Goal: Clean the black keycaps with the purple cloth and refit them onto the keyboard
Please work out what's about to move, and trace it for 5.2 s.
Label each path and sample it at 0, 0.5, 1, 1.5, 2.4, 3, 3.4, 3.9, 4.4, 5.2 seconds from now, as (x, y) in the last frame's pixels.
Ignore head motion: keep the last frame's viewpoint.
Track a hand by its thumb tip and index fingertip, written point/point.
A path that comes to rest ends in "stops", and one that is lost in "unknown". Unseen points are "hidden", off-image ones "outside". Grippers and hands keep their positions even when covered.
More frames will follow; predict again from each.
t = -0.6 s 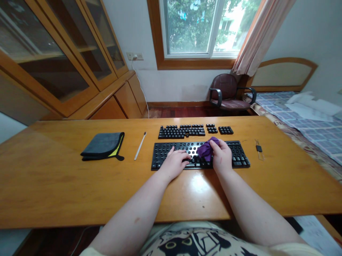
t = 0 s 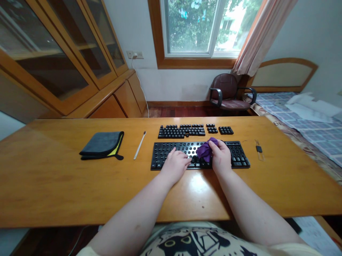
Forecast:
purple cloth: (205, 150) (205, 150) (205, 150) (205, 151) (203, 151) (200, 151) (200, 151) (200, 151) (200, 151) (193, 155)
black keycap: (187, 136) (187, 136) (187, 136) (187, 136) (187, 136) (187, 136) (187, 134) (183, 133) (183, 137) (191, 147)
left hand: (190, 164)/(192, 162) (188, 162)/(190, 162) (188, 163)/(190, 164) (189, 159)/(190, 158) (191, 166)/(191, 163) (180, 138)/(181, 136) (186, 138)/(187, 135) (182, 136)/(184, 132) (182, 139)/(183, 138) (187, 150)/(189, 146)
right hand: (210, 142)/(209, 141) (209, 142)/(208, 141) (209, 142)/(208, 141) (210, 142)/(208, 141) (207, 142)/(206, 141) (204, 142)/(203, 143) (204, 142)/(202, 143) (205, 142)/(203, 142) (204, 142)/(203, 143) (200, 146)/(195, 140)

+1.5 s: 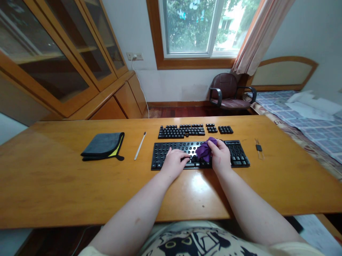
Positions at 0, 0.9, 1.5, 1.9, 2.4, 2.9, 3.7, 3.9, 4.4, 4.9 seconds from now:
purple cloth: (205, 150) (203, 151) (200, 151) (200, 151) (200, 150) (200, 150) (193, 154) (193, 155) (186, 160) (188, 163)
black keycap: (187, 135) (187, 135) (187, 135) (187, 134) (183, 133) (183, 137) (190, 147) (188, 151) stops
left hand: (189, 159)/(190, 157) (191, 165)/(191, 163) (180, 138)/(181, 136) (186, 138)/(187, 135) (182, 136)/(184, 132) (182, 138)/(183, 137) (187, 150)/(189, 145) (187, 154)/(187, 148) (185, 153)/(187, 149) (187, 155)/(187, 152)
right hand: (209, 141)/(208, 141) (206, 142)/(205, 141) (204, 142)/(202, 142) (203, 142)/(202, 143) (204, 141)/(203, 142) (204, 141)/(203, 142) (199, 145)/(195, 139) (196, 147)/(193, 142) (191, 156)/(188, 147) (190, 159)/(188, 150)

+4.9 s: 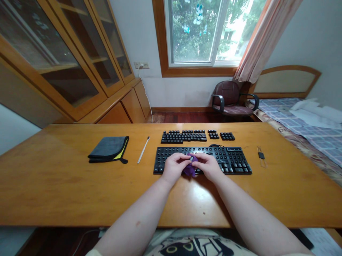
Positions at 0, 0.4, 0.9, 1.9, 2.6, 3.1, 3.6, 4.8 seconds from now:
purple cloth: (190, 168) (191, 168) (192, 164) (194, 166) (193, 165) (194, 169) (195, 163) (204, 157)
left hand: (189, 160)/(189, 158) (190, 160)/(191, 157) (189, 158)/(191, 153) (192, 162)/(190, 157) (189, 161)/(190, 157) (190, 163)/(194, 158) (190, 160)/(188, 150) (186, 165)/(190, 161)
right hand: (192, 164)/(190, 155) (194, 160)/(193, 159) (195, 158)/(192, 152) (195, 159)/(194, 158) (192, 162)/(190, 153) (194, 158)/(193, 161) (200, 152)/(194, 153) (210, 146)/(206, 146)

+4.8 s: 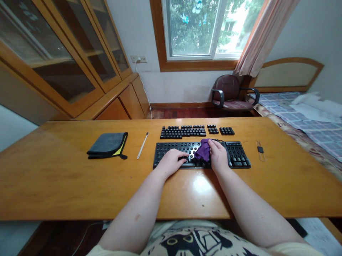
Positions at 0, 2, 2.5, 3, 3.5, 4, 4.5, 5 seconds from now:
purple cloth: (203, 151) hidden (199, 153) (199, 153) (189, 157) (191, 163) (194, 163) (192, 159)
black keycap: (180, 137) (180, 137) (181, 137) (182, 138) (188, 151) stops
left hand: (185, 160)/(189, 156) (177, 138)/(179, 137) (181, 137)/(181, 138) (183, 138)/(183, 138) (186, 153)/(189, 150) (188, 156)/(190, 153) (192, 159)/(191, 151) (189, 155)/(189, 151)

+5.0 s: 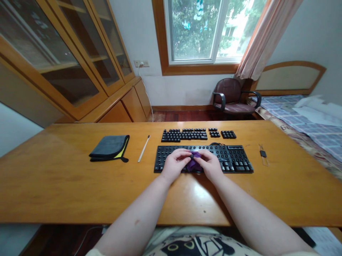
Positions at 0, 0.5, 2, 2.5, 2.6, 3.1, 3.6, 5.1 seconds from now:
purple cloth: (193, 163) (191, 163) (193, 166) (192, 167) (193, 166) (193, 167) (201, 157) (198, 159)
black keycap: (192, 156) (191, 156) (187, 162) (190, 156) (189, 156) (191, 157) (184, 161) (182, 163)
left hand: (190, 159)/(191, 155) (189, 158)/(190, 154) (187, 162)/(193, 154) (189, 160)/(191, 152) (188, 158)/(190, 152) (189, 158)/(190, 155) (182, 164)/(188, 159) (185, 170)/(185, 166)
right hand: (196, 157)/(194, 154) (194, 158)/(190, 152) (192, 161)/(191, 156) (195, 156)/(192, 158) (195, 156)/(192, 157) (194, 158)/(192, 159) (204, 149)/(202, 149) (202, 150)/(199, 150)

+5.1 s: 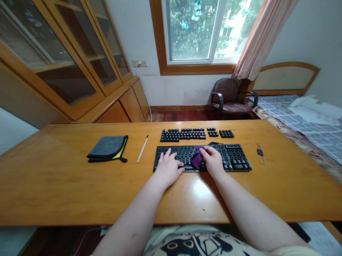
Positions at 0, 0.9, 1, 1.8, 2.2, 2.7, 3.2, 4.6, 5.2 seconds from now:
purple cloth: (197, 158) (197, 158) (197, 158) (192, 157) (189, 163) (191, 167) (191, 162) (190, 164) (194, 158)
black keycap: (177, 140) (178, 138) (178, 138) (187, 151) (189, 156) (190, 157) (189, 154) (189, 157) (186, 154)
left hand: (184, 170)/(184, 166) (178, 141)/(179, 139) (178, 141)/(178, 140) (186, 153)/(188, 149) (186, 158)/(188, 153) (189, 160)/(190, 154) (187, 157)/(189, 153) (189, 159)/(189, 153) (187, 158)/(186, 150)
right hand: (200, 149)/(198, 149) (199, 150)/(197, 151) (200, 149)/(197, 151) (197, 152)/(191, 149) (189, 160)/(187, 157) (192, 157)/(191, 161) (193, 154)/(192, 153) (191, 158)/(191, 159) (201, 150)/(195, 147)

